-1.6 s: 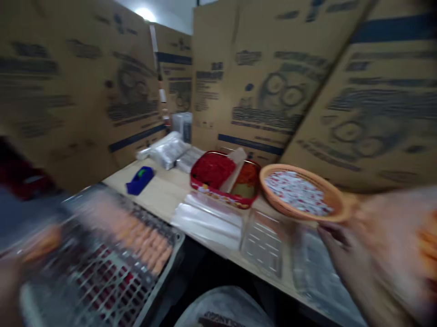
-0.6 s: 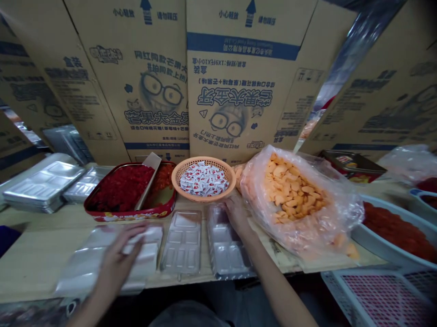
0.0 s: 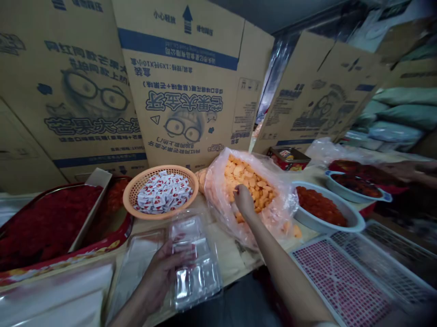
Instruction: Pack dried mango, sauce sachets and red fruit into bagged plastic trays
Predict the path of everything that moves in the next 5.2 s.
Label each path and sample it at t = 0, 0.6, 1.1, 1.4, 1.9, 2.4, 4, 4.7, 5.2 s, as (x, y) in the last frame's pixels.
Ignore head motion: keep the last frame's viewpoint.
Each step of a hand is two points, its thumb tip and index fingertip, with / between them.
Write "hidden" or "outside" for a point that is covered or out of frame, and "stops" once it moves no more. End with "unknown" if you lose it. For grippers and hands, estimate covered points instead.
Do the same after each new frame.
clear compartment tray: (193, 259) (195, 256) (196, 258) (194, 260) (195, 259) (194, 256) (99, 278) (88, 273) (77, 275)
orange mango slice: hidden hidden (208, 216) (211, 219) (204, 220) (192, 220) (107, 239) (97, 235) (85, 236)
orange mango slice: hidden hidden hidden hidden hidden hidden (88, 249) (77, 245) (66, 248)
left hand: (188, 252)/(184, 236) (188, 243)/(187, 233) (205, 242)/(202, 226) (204, 249)/(205, 231) (202, 246)/(202, 232) (189, 246)/(190, 231) (84, 288)/(90, 260) (76, 280)/(85, 252) (64, 292)/(76, 253)
right hand: (235, 193)/(233, 189) (231, 182)/(228, 179) (215, 212)/(209, 213) (212, 208)/(213, 219) (212, 199)/(205, 197) (236, 183)/(235, 182) (158, 201)/(160, 197) (167, 210)/(165, 206) unknown

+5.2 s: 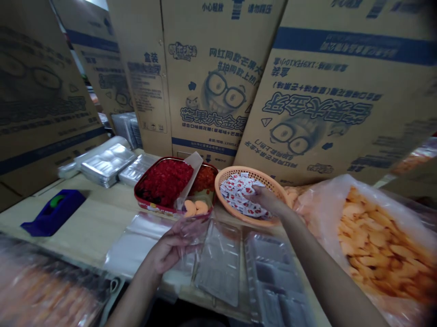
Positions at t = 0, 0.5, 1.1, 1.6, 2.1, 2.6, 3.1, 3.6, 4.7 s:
clear compartment tray: (191, 233) (195, 237) (182, 237) (142, 225) (144, 213) (144, 210) (145, 209) (144, 208) (105, 211)
orange mango slice: (201, 207) (195, 208) (187, 209) (144, 202) (144, 193) (144, 193) (144, 193) (144, 193) (106, 193)
orange mango slice: (190, 209) (191, 210) (175, 210) (129, 206) (132, 196) (133, 195) (133, 195) (133, 196) (91, 198)
red and white sauce sachet: hidden hidden (174, 233) (127, 226) (133, 213) (135, 209) (135, 209) (135, 209) (92, 214)
red and white sauce sachet: hidden hidden (194, 227) (151, 216) (152, 204) (152, 203) (151, 203) (151, 202) (115, 203)
orange-red fruit piece: hidden hidden hidden hidden (198, 197) (162, 211) (163, 212) (149, 218) (99, 233)
left hand: (189, 242)/(194, 216) (188, 252)/(195, 221) (168, 254)/(177, 222) (123, 245)/(132, 211) (130, 227)/(136, 200) (132, 223)/(140, 198) (132, 222)/(139, 198) (132, 220)/(140, 198) (89, 224)/(96, 200)

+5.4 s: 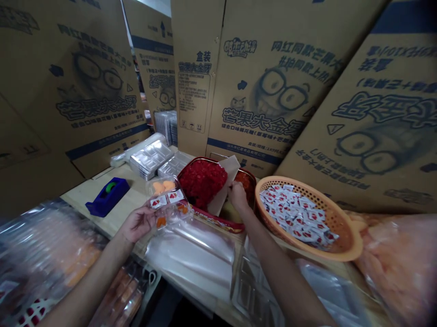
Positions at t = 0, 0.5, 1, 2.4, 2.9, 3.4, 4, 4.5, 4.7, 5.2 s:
clear compartment tray: (168, 202) (177, 202) (190, 208) (215, 233) (213, 242) (211, 245) (217, 251) (217, 252) (231, 260) (280, 287)
orange mango slice: (169, 186) (179, 186) (190, 191) (218, 212) (215, 216) (214, 219) (220, 222) (231, 225) (237, 227) (301, 255)
orange mango slice: (158, 188) (168, 188) (179, 192) (205, 212) (202, 218) (201, 221) (208, 221) (207, 222) (222, 223) (283, 240)
red and white sauce sachet: (158, 202) (167, 203) (180, 207) (204, 230) (200, 239) (199, 243) (207, 243) (206, 244) (218, 249) (268, 258)
red and white sauce sachet: (175, 196) (185, 197) (197, 202) (225, 227) (222, 235) (221, 238) (228, 242) (226, 244) (242, 255) (299, 285)
orange-red fruit piece: (161, 222) (171, 223) (184, 228) (210, 257) (203, 270) (202, 275) (208, 274) (206, 280) (212, 288) (254, 288)
orange-red fruit piece: (183, 209) (192, 211) (205, 217) (235, 249) (232, 258) (231, 262) (236, 267) (235, 273) (249, 294) (294, 323)
dark red fruit piece: hidden hidden hidden (221, 253) (214, 257) (212, 262) (218, 263) (216, 269) (227, 281) (271, 293)
small orange fruit piece: hidden hidden hidden (226, 263) (221, 268) (220, 273) (225, 276) (223, 284) (232, 299) (272, 312)
clear tray lid: (254, 286) (254, 286) (254, 286) (254, 286) (261, 288) (265, 290) (221, 255) (218, 253) (231, 260) (281, 288)
left hand: (156, 213)/(161, 192) (165, 213)/(169, 193) (178, 218)/(183, 196) (203, 244)/(210, 217) (199, 253)/(204, 221) (197, 261)/(202, 227) (204, 242)/(211, 231) (206, 254)/(207, 230) (218, 264)/(222, 242) (211, 239)/(212, 237)
right hand: (232, 188)/(228, 186) (226, 199)/(219, 196) (230, 203)/(225, 202) (233, 253)/(227, 245) (258, 244)/(255, 232) (261, 242)/(258, 233) (223, 204)/(223, 213) (212, 206)/(215, 198) (245, 241)/(236, 235) (296, 271)/(295, 258)

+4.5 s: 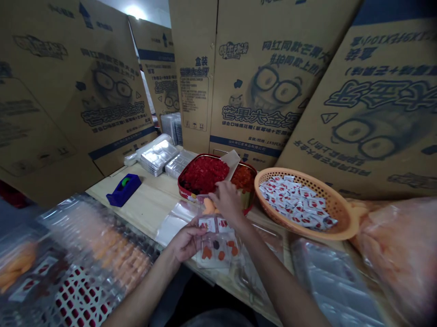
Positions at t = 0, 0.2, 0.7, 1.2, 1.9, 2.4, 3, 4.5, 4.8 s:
clear compartment tray: (216, 231) (227, 234) (271, 258) (285, 246) (298, 220) (298, 216) (292, 208) (297, 212) (300, 208)
orange mango slice: (228, 207) (233, 208) (291, 231) (313, 230) (335, 223) (339, 223) (331, 214) (337, 216) (345, 215)
orange mango slice: (208, 206) (220, 205) (275, 219) (299, 217) (323, 207) (327, 207) (322, 198) (328, 201) (336, 199)
red and white sauce sachet: (207, 224) (216, 226) (262, 235) (280, 227) (295, 206) (296, 202) (291, 195) (296, 197) (302, 195)
red and white sauce sachet: (225, 224) (237, 230) (288, 255) (304, 252) (310, 233) (308, 229) (301, 219) (306, 220) (311, 219)
orange-red fruit piece: (207, 253) (211, 256) (248, 259) (259, 242) (267, 209) (265, 205) (260, 195) (266, 201) (271, 195)
orange-red fruit piece: (232, 247) (242, 260) (282, 285) (292, 276) (287, 244) (283, 238) (275, 229) (281, 229) (284, 226)
dark red fruit piece: (216, 244) (223, 251) (263, 263) (275, 250) (278, 221) (276, 217) hidden hidden hidden
small orange fruit piece: (221, 255) (228, 264) (264, 277) (273, 263) (273, 228) (271, 222) hidden hidden hidden
clear tray lid: (217, 231) (227, 234) (270, 257) (284, 246) (297, 219) (297, 216) (292, 208) (297, 212) (301, 209)
clear plastic sleeve bag: (178, 227) (178, 227) (200, 237) (216, 219) (232, 246) (216, 263) (226, 264) (239, 269) (241, 271)
left hand: (207, 231)/(208, 214) (215, 236)/(220, 220) (213, 223)/(213, 221) (211, 218)/(211, 207) (235, 250)/(222, 245) (229, 238)/(223, 247) (236, 258)/(223, 252) (244, 259)/(231, 254) (245, 263)/(233, 258)
right hand: (212, 193)/(216, 186) (239, 219)/(233, 216) (285, 244)/(285, 234) (305, 243)/(302, 234) (319, 225)/(315, 216) (322, 224)/(317, 214) (314, 216)/(314, 206) (317, 218)/(316, 210) (322, 216)/(321, 207)

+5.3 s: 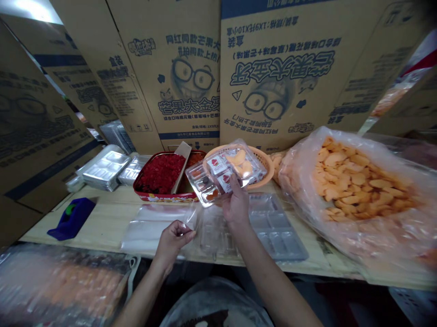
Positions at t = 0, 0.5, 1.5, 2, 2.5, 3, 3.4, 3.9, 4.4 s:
clear compartment tray: (220, 175) (221, 175) (220, 175) (213, 186) (208, 192) (203, 197) (197, 203) (188, 208) (187, 237)
orange mango slice: (244, 168) (246, 169) (243, 169) (232, 174) (227, 176) (220, 178) (206, 180) (194, 185) (190, 210)
orange mango slice: (237, 158) (239, 160) (235, 159) (222, 167) (216, 169) (208, 173) (194, 176) (183, 183) (176, 213)
red and white sauce sachet: (217, 163) (219, 164) (215, 165) (206, 176) (201, 183) (197, 188) (188, 195) (178, 205) (175, 236)
red and white sauce sachet: (227, 180) (227, 181) (225, 181) (219, 190) (217, 194) (213, 198) (204, 199) (196, 205) (195, 230)
orange-red fruit piece: (199, 171) (199, 172) (193, 185) (191, 192) (188, 200) (185, 208) (179, 218) (173, 230) (176, 266)
orange-red fruit piece: (212, 195) (212, 193) (210, 197) (209, 208) (210, 214) (208, 218) (204, 222) (200, 230) (204, 256)
dark red fruit piece: hidden hidden hidden hidden (199, 204) (196, 209) (190, 217) (185, 226) (188, 258)
small orange fruit piece: hidden hidden hidden hidden hidden (195, 217) (192, 223) (187, 233) (192, 266)
clear tray lid: (220, 175) (221, 175) (220, 175) (213, 186) (208, 192) (203, 197) (197, 203) (188, 208) (187, 237)
clear plastic sleeve bag: (195, 238) (196, 238) (199, 237) (196, 237) (194, 235) (192, 237) (192, 234) (186, 237) (189, 252)
left hand: (195, 232)/(187, 233) (197, 232)/(189, 233) (194, 228)/(188, 231) (187, 226)/(185, 226) (183, 221)/(185, 216) (178, 218)/(179, 214) (178, 210)/(181, 208) (176, 209)/(182, 205) (172, 208)/(177, 205)
right hand: (233, 175)/(235, 170) (234, 175)/(236, 170) (231, 178)/(233, 176) (223, 185)/(226, 176) (218, 189)/(222, 180) (213, 191)/(216, 180) (203, 192)/(205, 184) (193, 198)/(194, 193) (184, 191)/(183, 192)

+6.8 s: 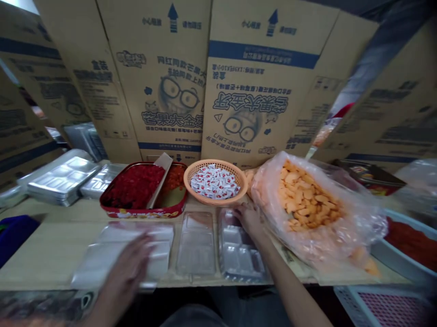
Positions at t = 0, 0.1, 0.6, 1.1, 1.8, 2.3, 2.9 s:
clear compartment tray: (240, 245) (243, 247) (256, 246) (255, 246) (255, 245) (260, 245) (273, 236)
left hand: (147, 265)/(156, 249) (204, 271)/(216, 252) (236, 282)/(245, 252) (238, 283)/(245, 253) (240, 284)/(245, 252) (242, 285)/(248, 254) (243, 233)/(235, 221)
right hand: (236, 212)/(235, 213) (235, 214)/(235, 214) (240, 211)/(240, 212) (236, 212)/(234, 212) (236, 212)/(232, 212) (241, 211)/(234, 207) (291, 195)/(285, 189)

